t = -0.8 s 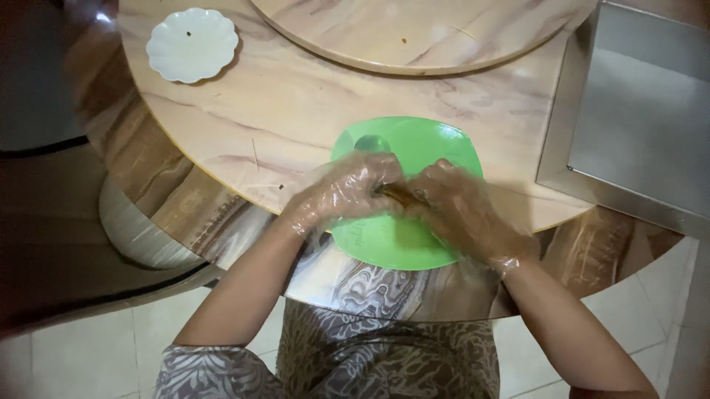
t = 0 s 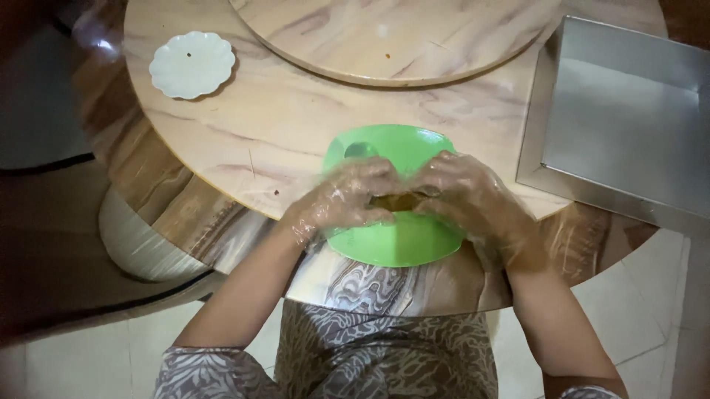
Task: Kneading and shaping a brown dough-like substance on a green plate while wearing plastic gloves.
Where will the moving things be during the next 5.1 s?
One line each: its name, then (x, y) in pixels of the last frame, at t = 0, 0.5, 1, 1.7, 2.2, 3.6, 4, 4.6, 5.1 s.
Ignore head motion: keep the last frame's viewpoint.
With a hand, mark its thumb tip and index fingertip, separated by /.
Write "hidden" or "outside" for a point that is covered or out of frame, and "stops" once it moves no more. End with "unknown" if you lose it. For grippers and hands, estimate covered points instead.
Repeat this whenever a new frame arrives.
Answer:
brown dough lump: (399, 202) (407, 211) (419, 201) (417, 200) (410, 198) (399, 202) (396, 202) stops
left hand: (404, 219)/(407, 194) (407, 223)/(407, 204) (403, 206)/(396, 188) (403, 187)/(391, 193) (400, 208)/(401, 192) (398, 188)/(403, 170) (402, 226)/(401, 179) (392, 215)/(398, 200) (393, 220)/(403, 199)
right hand: (411, 208)/(405, 185) (418, 206)/(413, 198) (434, 186)/(428, 174) (430, 191)/(429, 182) (422, 205)/(415, 190) (404, 213)/(397, 160) (396, 220)/(390, 163) (401, 208)/(405, 199) (405, 210)/(412, 202)

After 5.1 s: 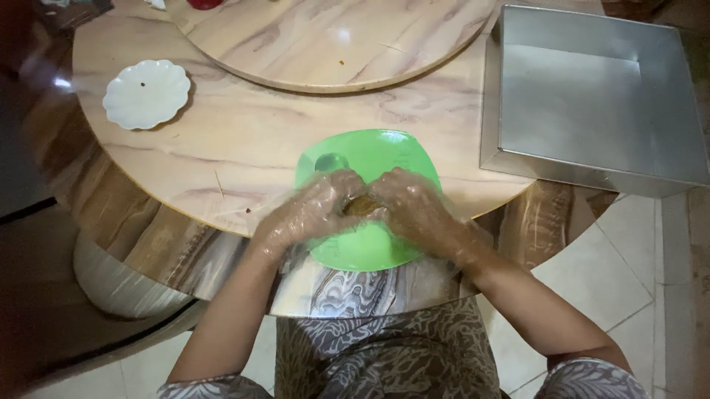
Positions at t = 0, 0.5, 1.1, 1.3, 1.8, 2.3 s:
left hand: (362, 223)/(369, 201) (340, 222)/(349, 193) (354, 215)/(365, 191) (351, 217)/(360, 190) (358, 222)/(363, 198) (363, 219)/(367, 204)
right hand: (376, 211)/(382, 203) (382, 180)/(378, 165) (374, 199)/(368, 193) (372, 207)/(365, 185) (367, 213)/(371, 203) (377, 204)/(369, 198)

